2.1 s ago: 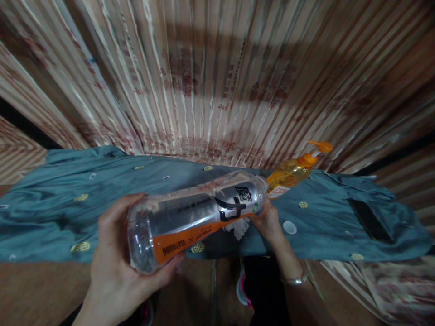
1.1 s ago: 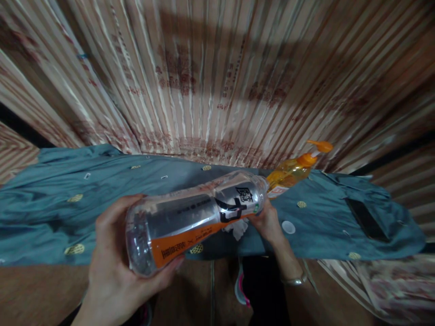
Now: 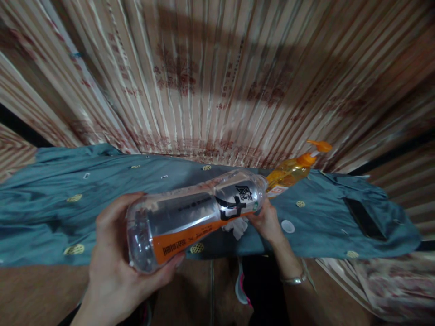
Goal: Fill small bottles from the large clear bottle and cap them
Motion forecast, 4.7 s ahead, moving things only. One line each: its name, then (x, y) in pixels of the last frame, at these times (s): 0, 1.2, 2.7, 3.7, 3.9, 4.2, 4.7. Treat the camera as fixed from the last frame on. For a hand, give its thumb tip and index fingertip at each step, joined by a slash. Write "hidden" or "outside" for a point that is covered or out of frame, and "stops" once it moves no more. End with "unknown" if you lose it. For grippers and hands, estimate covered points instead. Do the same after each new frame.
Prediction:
left hand: (180, 245)/(139, 187) (179, 247)/(138, 192) (182, 257)/(132, 189) (183, 257)/(134, 190) (183, 258)/(130, 192) (185, 257)/(135, 191) (183, 260)/(132, 194)

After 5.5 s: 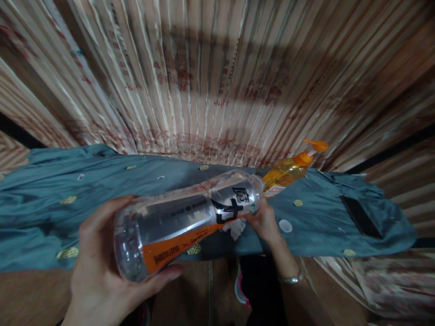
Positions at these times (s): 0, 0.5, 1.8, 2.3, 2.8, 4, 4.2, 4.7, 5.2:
left hand: (177, 262)/(121, 194) (179, 260)/(125, 194) (174, 254)/(118, 195) (176, 253)/(121, 194) (173, 253)/(120, 196) (171, 246)/(124, 194) (175, 253)/(127, 193) (180, 254)/(128, 192) (183, 258)/(128, 195)

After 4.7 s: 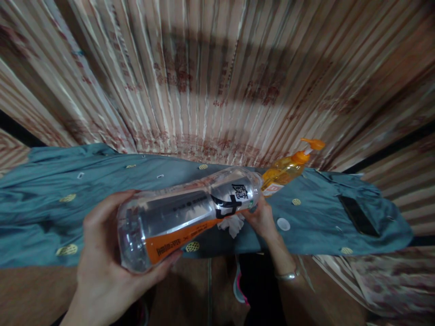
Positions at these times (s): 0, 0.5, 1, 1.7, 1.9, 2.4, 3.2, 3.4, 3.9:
left hand: (179, 247)/(129, 185) (181, 251)/(129, 188) (181, 249)/(132, 184) (181, 254)/(131, 185) (180, 253)/(132, 186) (177, 248)/(129, 184) (174, 238)/(120, 183) (177, 240)/(122, 182) (179, 237)/(126, 180)

